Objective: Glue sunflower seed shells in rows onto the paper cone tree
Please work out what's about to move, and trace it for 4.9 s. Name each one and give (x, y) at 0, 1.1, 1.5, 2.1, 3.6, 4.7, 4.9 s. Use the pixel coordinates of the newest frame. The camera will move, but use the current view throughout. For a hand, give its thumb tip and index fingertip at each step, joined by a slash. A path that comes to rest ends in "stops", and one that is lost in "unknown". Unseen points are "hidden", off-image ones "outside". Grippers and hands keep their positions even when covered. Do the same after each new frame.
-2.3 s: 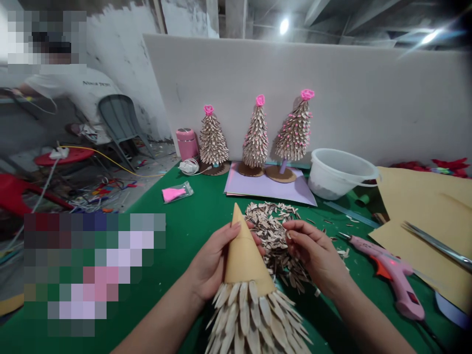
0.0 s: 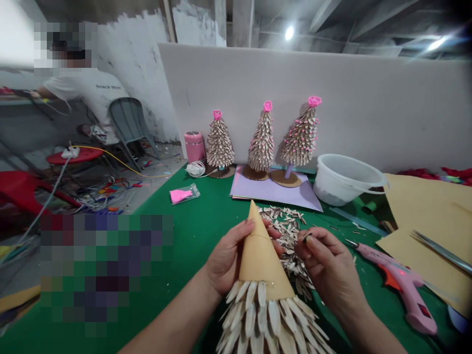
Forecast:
paper cone tree partly covered in shells: (264, 285) (248, 282) stops
sunflower seed shell: (305, 238) (271, 282) (269, 284) stops
left hand: (256, 222)/(268, 224) (250, 216)/(254, 213) stops
right hand: (305, 239)/(306, 235) (287, 293)/(275, 289) (286, 297)/(271, 291) (282, 299)/(272, 296) stops

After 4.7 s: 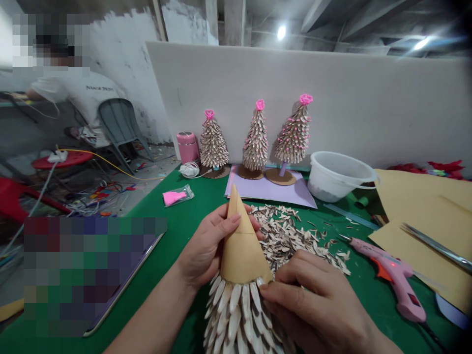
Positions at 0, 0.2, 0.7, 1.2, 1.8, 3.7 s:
paper cone tree partly covered in shells: (243, 280) (243, 280) (242, 278) (244, 281) (253, 285) (245, 277)
right hand: (271, 296)/(260, 297) (272, 297)/(263, 298) (308, 291)/(291, 271) (304, 228)/(299, 224) (270, 252)/(257, 261) (413, 270)/(417, 268)

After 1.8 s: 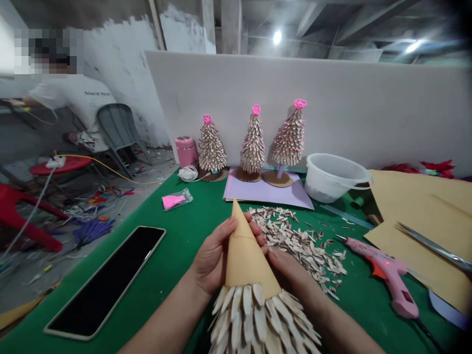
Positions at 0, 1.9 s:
paper cone tree partly covered in shells: (251, 285) (243, 277)
right hand: (267, 253)/(254, 261) (405, 267)/(410, 265)

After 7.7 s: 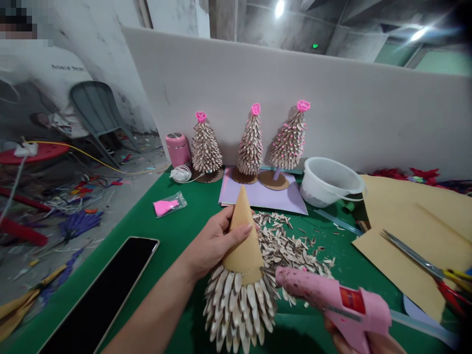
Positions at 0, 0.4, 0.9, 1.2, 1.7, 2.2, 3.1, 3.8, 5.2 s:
paper cone tree partly covered in shells: (242, 271) (247, 279) (238, 284) (239, 287) (237, 294) (236, 294) (236, 297) (233, 294) (232, 293)
pink hot glue gun: hidden hidden (376, 259) (370, 265) (373, 273) stops
left hand: (253, 226)/(252, 220) (252, 228)/(255, 217) (234, 227)/(240, 219) (234, 234)/(239, 226) (233, 240)/(237, 231) (232, 239)/(237, 232) (232, 242)/(237, 233) (227, 239)/(233, 232) (227, 240)/(234, 233)

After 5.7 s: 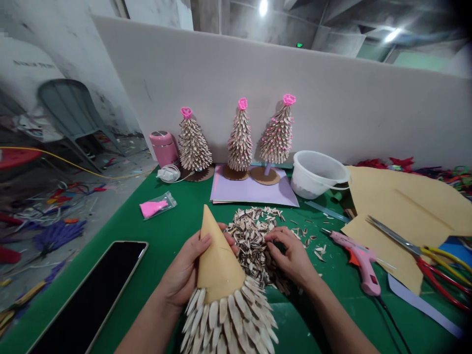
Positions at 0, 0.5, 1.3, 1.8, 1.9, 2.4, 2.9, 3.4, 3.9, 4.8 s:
paper cone tree partly covered in shells: (223, 287) (223, 287) (232, 296) (234, 302) (234, 302) (235, 305) (238, 307) (239, 305) (233, 301) (222, 309)
sunflower seed shell: hidden (259, 238) (279, 234) (283, 227) (281, 226) (282, 212) (247, 238) (309, 189) (263, 249) (236, 309)
left hand: (215, 236)/(224, 228) (215, 236)/(222, 229) (226, 243)/(231, 233) (228, 245)/(235, 237) (228, 246)/(235, 238) (229, 248)/(234, 241) (226, 246)/(241, 239) (231, 247)/(237, 242) (227, 243)/(229, 233) (224, 245)/(223, 236)
right hand: (272, 245)/(264, 241) (259, 241)/(258, 241) (276, 236)/(274, 232) (289, 233)/(285, 225) (289, 232)/(285, 223) (292, 209)/(282, 208) (252, 232)/(249, 241) (313, 183)/(306, 185) (268, 255)/(265, 249) (257, 315)/(238, 313)

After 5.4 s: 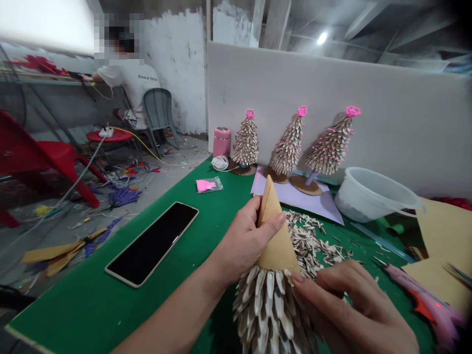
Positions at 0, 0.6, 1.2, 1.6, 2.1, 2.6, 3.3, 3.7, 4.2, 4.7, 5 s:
paper cone tree partly covered in shells: (274, 268) (274, 267) (274, 267) (276, 266) (277, 266) (279, 266) (269, 262) (272, 261) (277, 265) (282, 272) (284, 274)
left hand: (290, 214)/(283, 208) (292, 214)/(286, 203) (289, 212)/(282, 212) (291, 212)/(285, 209) (292, 212)/(286, 208) (292, 210)/(285, 208) (274, 211)/(274, 205) (279, 219)/(277, 212) (281, 221)/(280, 216) (286, 225)/(286, 220) (288, 225)/(288, 221)
right hand: (308, 295)/(292, 281) (308, 297)/(295, 280) (303, 295)/(290, 281) (308, 297)/(291, 280) (309, 295)/(290, 279) (331, 283)/(317, 258) (327, 239)/(320, 235) (318, 251)/(309, 243) (332, 237)/(327, 234) (329, 234)/(324, 241) (321, 235)/(319, 241)

